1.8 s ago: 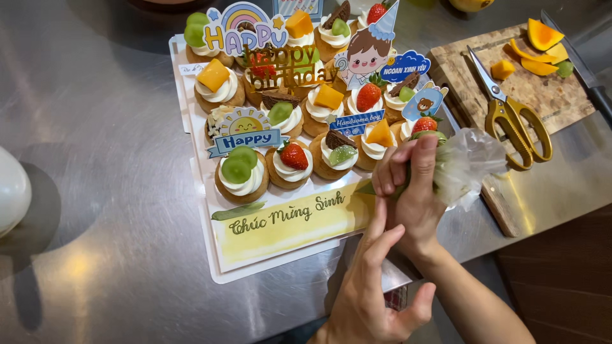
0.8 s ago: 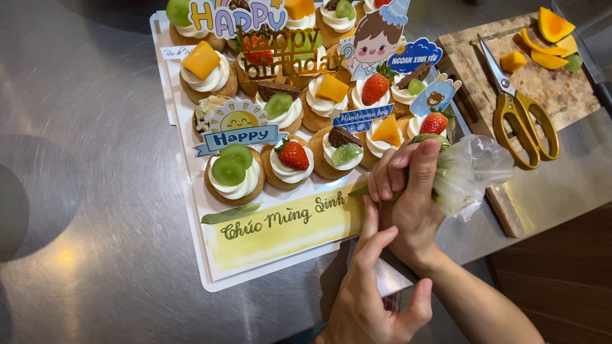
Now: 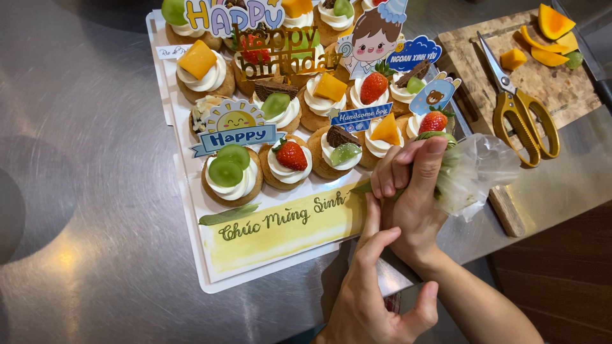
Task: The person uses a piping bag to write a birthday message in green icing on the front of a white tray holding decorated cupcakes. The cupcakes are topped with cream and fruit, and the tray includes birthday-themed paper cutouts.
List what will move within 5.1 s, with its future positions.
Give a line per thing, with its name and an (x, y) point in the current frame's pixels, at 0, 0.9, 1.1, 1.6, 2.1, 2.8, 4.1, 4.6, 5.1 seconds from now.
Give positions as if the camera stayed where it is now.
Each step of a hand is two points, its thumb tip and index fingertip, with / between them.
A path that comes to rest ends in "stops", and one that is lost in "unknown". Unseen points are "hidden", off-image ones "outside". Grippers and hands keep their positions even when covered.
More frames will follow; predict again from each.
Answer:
left hand: (430, 281)/(394, 230) (430, 282)/(395, 237) (430, 282)/(395, 238) (428, 281)/(393, 240) (427, 280)/(392, 241) (431, 280)/(393, 237) (437, 283)/(399, 238) stops

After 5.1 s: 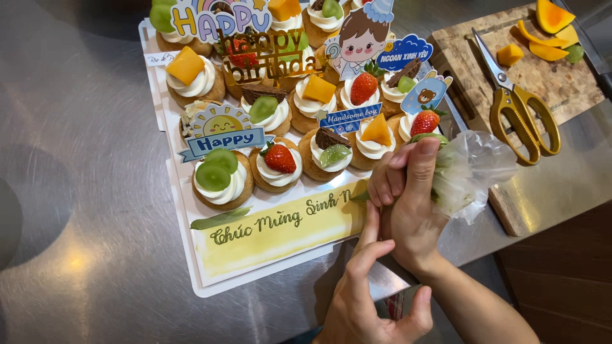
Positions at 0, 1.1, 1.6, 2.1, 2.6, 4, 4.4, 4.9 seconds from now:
piping bag of green icing: (445, 173) (468, 179) (495, 287) (509, 297) (471, 178) (452, 183) stops
left hand: (426, 286)/(389, 244) (424, 286)/(394, 245) outside/(395, 333) outside (446, 328)/(413, 256) (438, 314)/(402, 263) stops
right hand: (431, 142)/(396, 167) (466, 146)/(422, 164) (535, 225)/(501, 267) (560, 238)/(518, 274) (450, 147)/(413, 175) (441, 151)/(404, 171) (443, 149)/(408, 171) (445, 148)/(409, 166)

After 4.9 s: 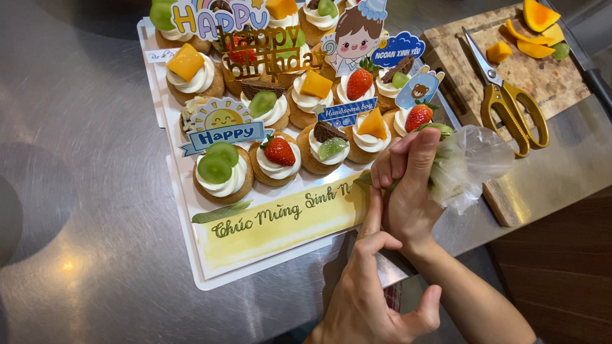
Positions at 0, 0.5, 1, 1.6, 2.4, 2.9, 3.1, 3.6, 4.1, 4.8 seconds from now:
left hand: (434, 289)/(399, 246) (432, 287)/(396, 249) (432, 286)/(395, 250) (430, 288)/(392, 254) (433, 287)/(392, 258) (432, 288)/(393, 257) (430, 288)/(391, 256) (434, 287)/(395, 254) (434, 286)/(395, 256) (439, 287)/(395, 261)

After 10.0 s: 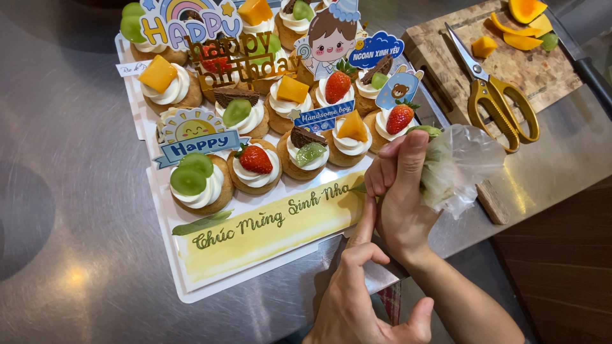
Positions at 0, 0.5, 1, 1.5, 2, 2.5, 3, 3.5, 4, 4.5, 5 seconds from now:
left hand: (424, 302)/(383, 262) (424, 304)/(385, 263) (435, 293)/(394, 252) (430, 294)/(389, 254) (429, 294)/(387, 253) (427, 295)/(384, 257) (425, 295)/(384, 260) (429, 296)/(386, 258) (419, 292)/(380, 257) (413, 286)/(374, 257) (416, 287)/(376, 257)

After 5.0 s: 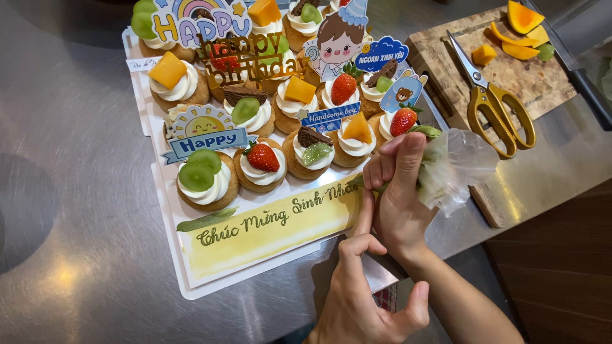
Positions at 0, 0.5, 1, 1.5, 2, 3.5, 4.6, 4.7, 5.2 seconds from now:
piping bag of green icing: (429, 167) (437, 166) (436, 163) (442, 165) (442, 164) (509, 217) (521, 154) (496, 152) (464, 163)
left hand: (420, 284)/(381, 254) (426, 287)/(385, 254) (428, 290)/(388, 252) (429, 290)/(390, 252) (430, 290)/(392, 252) (391, 298)/(390, 286) (477, 304)/(445, 257) (464, 291)/(436, 247) (450, 278)/(420, 236)
right hand: (420, 138)/(387, 157) (430, 136)/(396, 156) (427, 134)/(394, 153) (435, 134)/(400, 154) (435, 133)/(401, 154) (572, 181)/(512, 198) (523, 123)/(466, 145) (486, 127)/(440, 150) (461, 134)/(421, 154)

